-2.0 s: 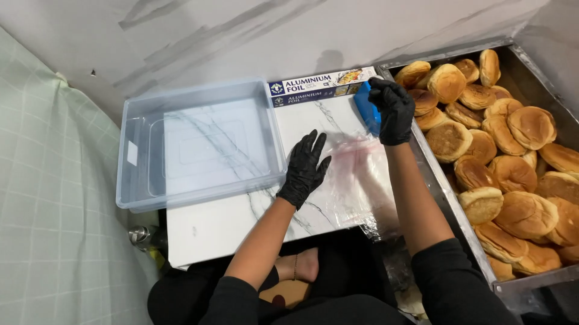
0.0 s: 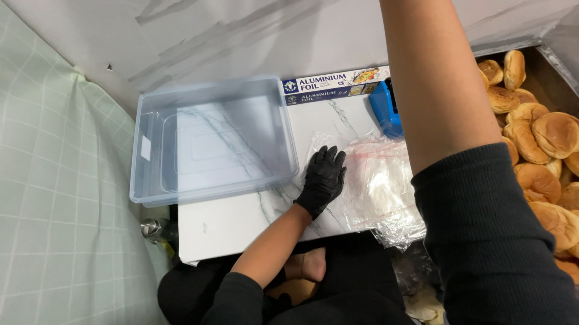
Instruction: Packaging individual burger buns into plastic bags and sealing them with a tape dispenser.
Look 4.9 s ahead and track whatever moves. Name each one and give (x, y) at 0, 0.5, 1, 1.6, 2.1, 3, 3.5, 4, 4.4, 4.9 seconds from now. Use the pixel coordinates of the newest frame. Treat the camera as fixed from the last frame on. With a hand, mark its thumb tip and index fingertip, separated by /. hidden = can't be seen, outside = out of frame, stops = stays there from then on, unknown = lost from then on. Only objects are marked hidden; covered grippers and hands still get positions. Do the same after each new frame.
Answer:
clear plastic bag: (333, 181) (333, 181) (333, 181) (357, 183) (347, 172) (459, 124) (431, 167) (353, 162) (366, 169) (368, 166)
left hand: (343, 169)/(345, 154) (348, 171)/(346, 154) (365, 184)/(351, 151) (349, 162)/(348, 158) (350, 162)/(348, 161) (371, 203)/(372, 163) (373, 186)/(358, 147) (290, 144)/(334, 126) (331, 149)/(327, 129) (336, 153)/(327, 133)

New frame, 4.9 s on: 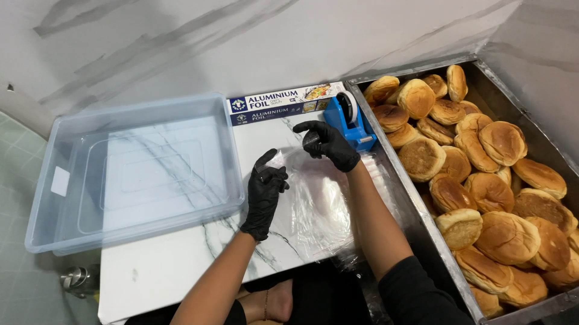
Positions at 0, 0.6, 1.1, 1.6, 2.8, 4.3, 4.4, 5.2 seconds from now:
clear plastic bag: (318, 185) (314, 191) (311, 187) (314, 188) (319, 189) (325, 194) (326, 194) (329, 182)
left hand: (283, 174)/(272, 153) (279, 167)/(263, 147) (276, 165)/(260, 143) (279, 169)/(276, 152) (284, 173)/(286, 168) (299, 186)/(290, 189) (296, 185)/(291, 188) (277, 176)/(279, 157)
right hand: (304, 147)/(300, 128) (302, 155)/(297, 143) (307, 144)/(307, 141) (314, 136)/(312, 136) (303, 155)/(296, 150) (313, 165)/(312, 165) stops

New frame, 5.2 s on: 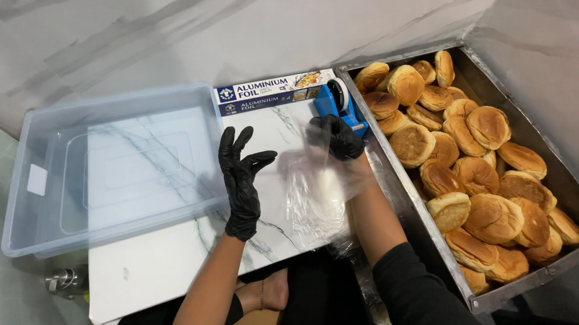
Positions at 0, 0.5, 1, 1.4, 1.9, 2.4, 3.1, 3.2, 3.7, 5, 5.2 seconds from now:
clear plastic bag: (324, 172) (314, 185) (310, 185) (320, 190) (321, 180) (310, 187) (312, 192) (312, 190) (310, 199) (320, 200) (321, 198)
golden burger bun: (412, 144) (412, 144) (412, 144) (412, 144) (412, 144) (412, 144) (412, 144) (412, 144) (412, 144) (407, 151) (441, 116)
left hand: (272, 168)/(273, 148) (293, 178)/(281, 142) (282, 169)/(277, 159) (293, 175)/(290, 170) (292, 175)/(287, 164) (271, 164)/(271, 164) (279, 163)/(274, 159) (282, 164)/(277, 158) (280, 167)/(281, 164) (286, 158)/(292, 160) (285, 158)/(292, 161)
right hand: (307, 154)/(306, 155) (299, 166)/(298, 164) (301, 161)/(293, 157) (306, 138)/(294, 143) (314, 140)/(311, 134) (321, 138)/(320, 135) (315, 133)/(316, 133) (313, 132)/(313, 131) (356, 82)/(346, 81) (410, 149)/(422, 135) (442, 123)/(456, 113)

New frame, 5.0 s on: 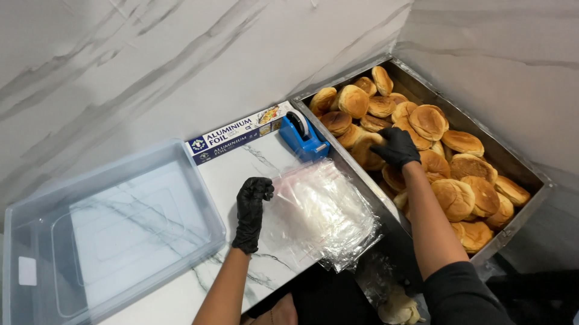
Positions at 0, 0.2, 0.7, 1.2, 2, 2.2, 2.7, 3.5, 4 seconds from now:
clear plastic bag: (303, 212) (303, 210) (303, 210) (308, 207) (304, 201) (307, 203) (304, 203) (297, 201) (293, 196)
golden burger bun: (368, 150) (384, 115) (374, 134) (372, 124) (293, 126) (287, 130) (275, 154) (276, 163) (278, 172)
left hand: (263, 182)/(269, 183) (262, 182)/(269, 183) (265, 183)/(270, 183) (267, 183)/(271, 181) (265, 179)/(269, 179) (268, 180)/(273, 181) (269, 181)/(270, 179) (262, 178)/(261, 179) (259, 178)/(257, 178)
right hand: (370, 148)/(376, 133) (388, 120)/(394, 110) (371, 135)/(386, 113) (364, 138)/(373, 112) (296, 131)/(295, 114) (296, 127)/(293, 116) (283, 151)/(273, 123) (279, 156)/(268, 145) (281, 183)/(265, 160)

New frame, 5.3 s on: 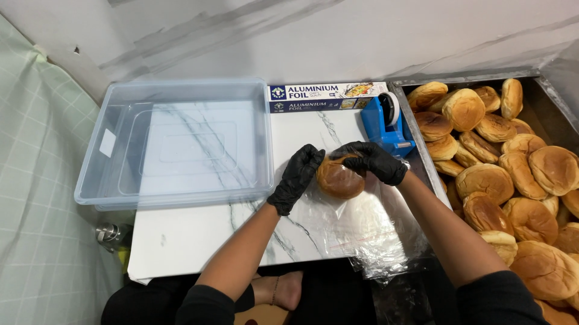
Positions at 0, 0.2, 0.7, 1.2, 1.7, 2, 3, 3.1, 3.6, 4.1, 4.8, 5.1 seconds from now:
clear plastic bag: (342, 185) (341, 185) (342, 182) (348, 146) (335, 149) (330, 149) (336, 154) (338, 156) (335, 160) stops
golden burger bun: (341, 176) (339, 178) (343, 174) (352, 141) (336, 147) (331, 146) (339, 152) (341, 153) (335, 158) stops
left hand: (323, 151)/(318, 160) (324, 151)/(317, 159) (317, 145)/(318, 145) (318, 149)/(328, 145) (321, 151)/(325, 141) (315, 150)/(320, 141) (321, 158)/(320, 147) stops
right hand: (340, 158)/(334, 148) (342, 161)/(337, 152) (347, 156)/(341, 149) (369, 123)/(366, 115) (374, 148)/(385, 125) (420, 150)/(409, 128) (375, 159)/(378, 138) (368, 163)/(378, 145) (360, 164)/(361, 147) (369, 161)/(352, 162) (362, 170)/(370, 157) (360, 169)/(363, 154)

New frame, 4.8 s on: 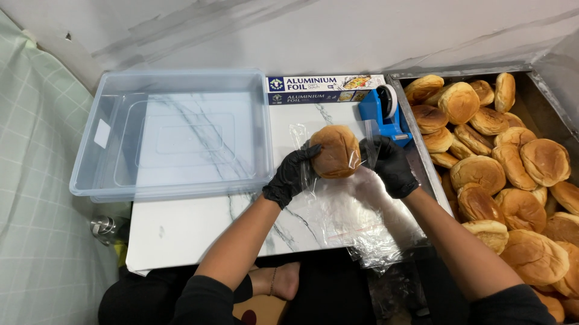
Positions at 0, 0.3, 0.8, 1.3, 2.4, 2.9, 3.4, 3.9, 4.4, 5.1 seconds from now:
golden burger bun: (335, 152) (331, 149) (329, 155) (323, 158) (333, 147) (331, 148) (325, 150) (329, 154) (327, 154) (331, 161)
left hand: (320, 146)/(323, 138) (318, 143)/(323, 135) (314, 145)/(323, 141) (311, 143)/(321, 142) (316, 139)/(319, 139) (319, 143)/(319, 138) (320, 147)/(320, 140) (323, 150)/(323, 142) (323, 148)/(323, 141) (329, 156)/(329, 145)
right hand: (360, 160)/(368, 147) (358, 159)/(361, 144) (359, 157)/(361, 146) (360, 154)/(360, 148) (369, 152)/(371, 143) (368, 160)/(361, 139) (365, 164)/(358, 141) (354, 166)/(351, 145) (360, 156)/(357, 142) (354, 168)/(348, 141)

